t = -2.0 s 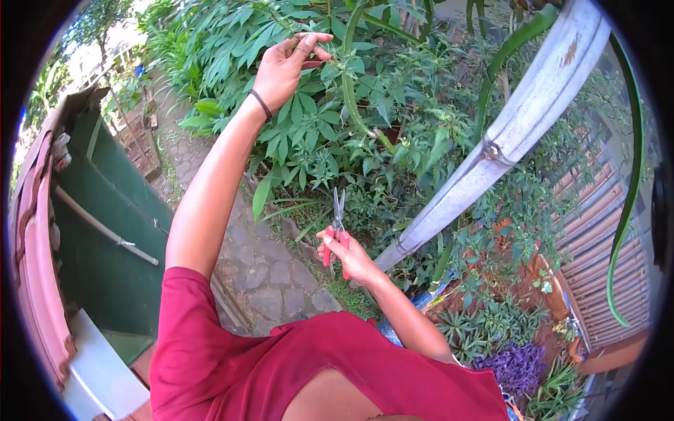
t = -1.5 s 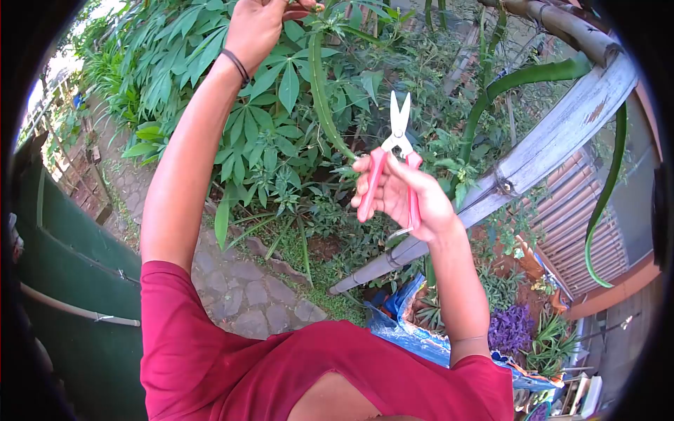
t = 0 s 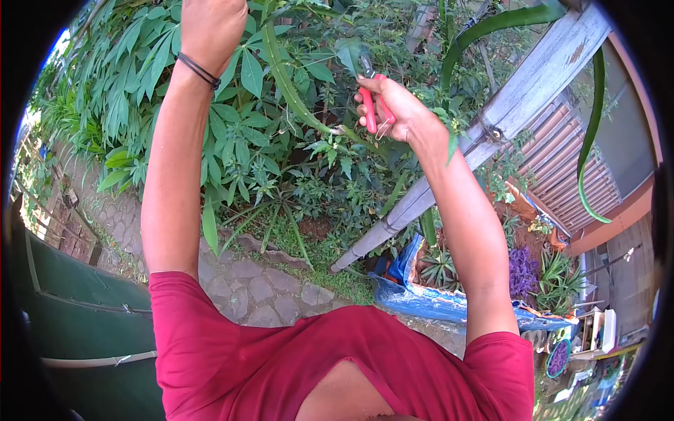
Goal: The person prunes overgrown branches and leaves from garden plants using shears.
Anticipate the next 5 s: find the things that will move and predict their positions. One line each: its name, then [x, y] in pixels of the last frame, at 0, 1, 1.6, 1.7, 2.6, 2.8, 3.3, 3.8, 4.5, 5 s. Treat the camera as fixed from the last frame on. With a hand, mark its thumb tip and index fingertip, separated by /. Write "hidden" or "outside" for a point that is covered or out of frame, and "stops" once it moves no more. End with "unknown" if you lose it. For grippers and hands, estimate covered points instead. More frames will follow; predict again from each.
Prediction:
red-handled pruning shears: [371, 93] [390, 209] [405, 224] [406, 228] [344, 227] [333, 199] [337, 178] [331, 176] [314, 246] [341, 268]
leafy branch with a broad leaf: hidden [277, 344] [352, 381] [352, 381] hidden hidden hidden hidden hidden hidden
small leafy sprig: hidden hidden hidden hidden hidden hidden [319, 146] [317, 147] [248, 260] hidden
left hand: outside [241, 324]/[241, 311] [367, 394]/[357, 397] [366, 389]/[354, 393] [293, 146]/[286, 128] [312, 128]/[308, 106] [305, 150]/[309, 147] [306, 158]/[308, 155] [275, 256]/[276, 259] [306, 354]/[307, 357]
right hand: [358, 82]/[362, 95] [394, 208]/[374, 218] [411, 224]/[384, 228] [414, 230]/[384, 231] [343, 230]/[333, 242] [326, 197]/[319, 208] [334, 162]/[334, 169] [329, 152]/[329, 159] [307, 246]/[315, 257] [337, 274]/[346, 274]

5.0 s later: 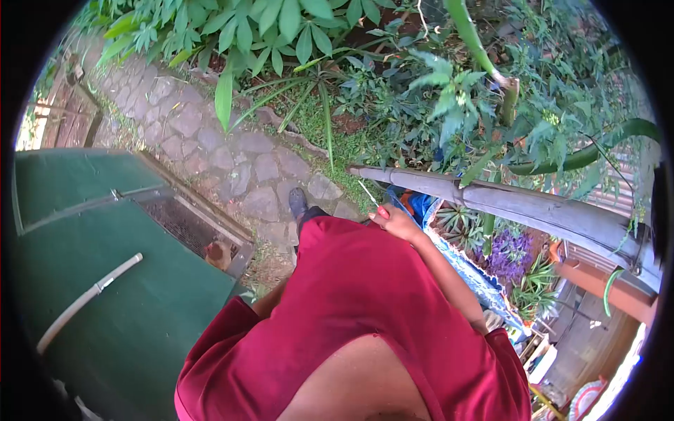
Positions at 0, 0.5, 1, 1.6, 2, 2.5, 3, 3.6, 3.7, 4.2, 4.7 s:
red-handled pruning shears: [378, 207] [380, 199] [382, 207] [387, 195] [393, 159] [406, 123] [417, 107] [397, 118] [382, 137] [335, 207] [372, 211]
dark green leafy stem: hidden hidden hidden hidden [393, 109] [388, 87] [388, 78] [362, 82] [341, 111] hidden hidden
left hand: [300, 270]/[300, 273] [280, 234]/[277, 232] [347, 92]/[339, 78] [423, 132]/[422, 122] [379, 105]/[380, 112] [372, 78]/[372, 87] [372, 77]/[372, 84] [340, 86]/[339, 92] [314, 115]/[313, 122] [325, 206]/[325, 212] [367, 227]/[363, 226]
right hand: [372, 215]/[380, 214] [370, 204]/[376, 213] [374, 207]/[372, 220] [382, 191]/[374, 197] [401, 142]/[388, 150] [418, 109]/[405, 114] [425, 90]/[416, 99] [406, 102]/[394, 108] [390, 120]/[378, 126] [331, 191]/[326, 206] [360, 210]/[358, 213]

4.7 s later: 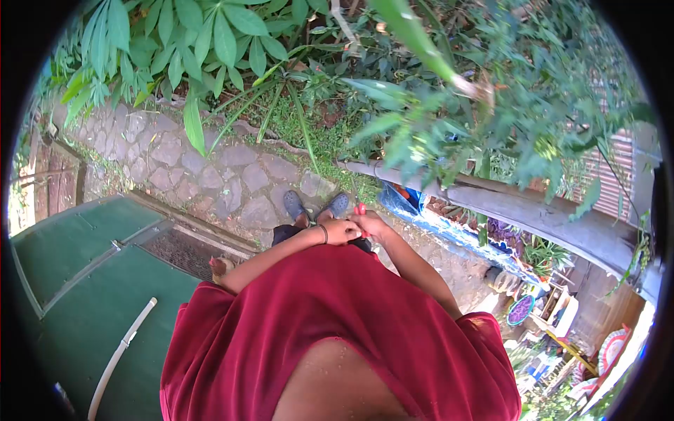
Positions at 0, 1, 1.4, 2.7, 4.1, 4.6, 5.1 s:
red-handled pruning shears: [361, 213] [396, 267] [364, 239] [416, 98] [349, 226] [374, 277] [399, 287]
thin green stem with leaves: hidden hidden [410, 131] [356, 99] [296, 226] [339, 278] hidden
left hand: [358, 232]/[355, 230] [314, 178]/[313, 179] [368, 86]/[391, 135] [327, 127]/[330, 137] [322, 238]/[318, 236] [360, 273]/[356, 261] [458, 147]/[458, 183]
right hand: [349, 215]/[347, 218] [386, 269]/[396, 273] [359, 234]/[353, 238] [393, 103]/[394, 105] [326, 221]/[333, 226] [361, 268]/[369, 265] [395, 282]/[393, 278]

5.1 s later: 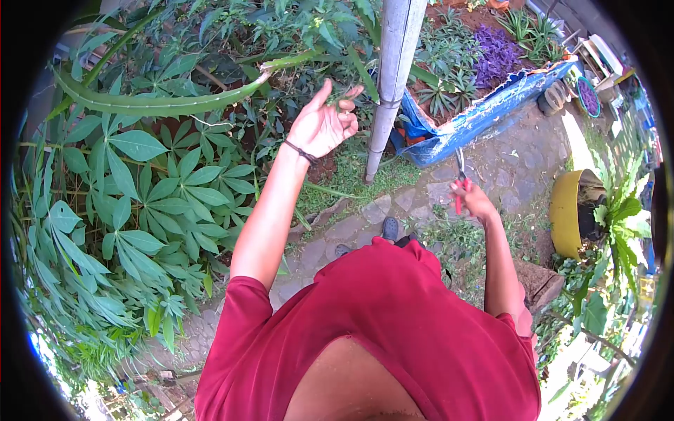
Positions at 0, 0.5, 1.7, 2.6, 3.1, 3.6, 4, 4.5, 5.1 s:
red-handled pruning shears: [462, 183] [370, 137] [338, 88] [445, 215] [481, 223] [490, 229] [483, 243] [456, 246] [454, 246]
thin green shoot: [339, 97] [313, 104] [305, 108] [413, 211] hidden hidden hidden hidden hidden
left hand: [326, 84]/[359, 91] [302, 125]/[310, 131] [292, 128]/[298, 134] [387, 199]/[383, 203] [288, 128]/[292, 121] [278, 84]/[272, 67] [282, 63]/[262, 36] [313, 34]/[300, 2] [324, 27]/[328, 9]
right hand: [453, 184]/[454, 184] [358, 142]/[360, 152] [328, 90]/[340, 113] [439, 206]/[438, 207] [473, 217]/[473, 227] [491, 216]/[489, 223] [483, 230]/[480, 236] [458, 238]/[451, 243] [455, 236]/[448, 242]

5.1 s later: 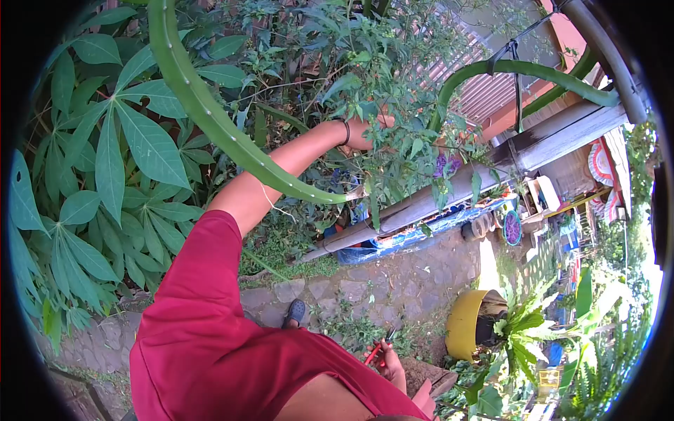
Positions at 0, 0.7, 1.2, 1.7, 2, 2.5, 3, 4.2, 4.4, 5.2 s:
red-handled pruning shears: [381, 347] [356, 312] [326, 215] [335, 168] [336, 167] [332, 166] [323, 193] [330, 169] [335, 167] [333, 161]
long bushy leafy branch: [388, 114] [328, 97] [332, 106] [340, 108] [343, 107] [335, 108] [305, 109] [307, 105] stops
left hand: [374, 144]/[385, 129] [322, 106]/[328, 102] [319, 117]/[328, 114] [323, 115]/[326, 121] [323, 116]/[327, 121] [311, 118]/[317, 120] [283, 121]/[287, 122] [284, 117]/[288, 116] stops
right hand: [385, 341]/[375, 343] [354, 310]/[350, 313] [320, 214]/[315, 215] [324, 163]/[320, 165] [326, 163]/[324, 164] [328, 162]/[322, 168] [316, 192]/[315, 194] [324, 161]/[336, 164] [330, 157]/[330, 165] [326, 148]/[321, 156]

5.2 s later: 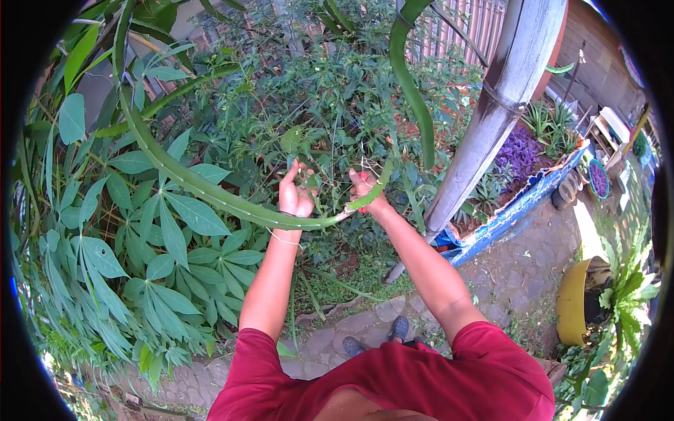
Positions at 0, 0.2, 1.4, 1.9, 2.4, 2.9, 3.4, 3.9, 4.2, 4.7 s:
red-handled pruning shears: [363, 179] [363, 177] [372, 294] [422, 310] [515, 331] [535, 348] [482, 322] [532, 343] [527, 330] [422, 332]
long bushy leafy branch: [301, 145] [300, 146] [358, 263] [419, 335] [494, 329] [460, 330] stops
left hand: [292, 160]/[297, 157] [292, 160]/[297, 159] [360, 306]/[362, 303] [425, 338]/[424, 340] [480, 328]/[486, 322] [493, 311]/[497, 310] [479, 301]/[485, 300] [432, 295]/[434, 291] [375, 279]/[376, 272] [339, 251]/[335, 234]
right hand: [350, 171]/[354, 178] [351, 168]/[353, 177] [363, 268]/[355, 274] [412, 318]/[422, 309] [506, 328]/[511, 330] [526, 345]/[535, 352] [474, 321]/[472, 318] [526, 344]/[533, 341] [520, 328]/[528, 326] [418, 334]/[414, 334]

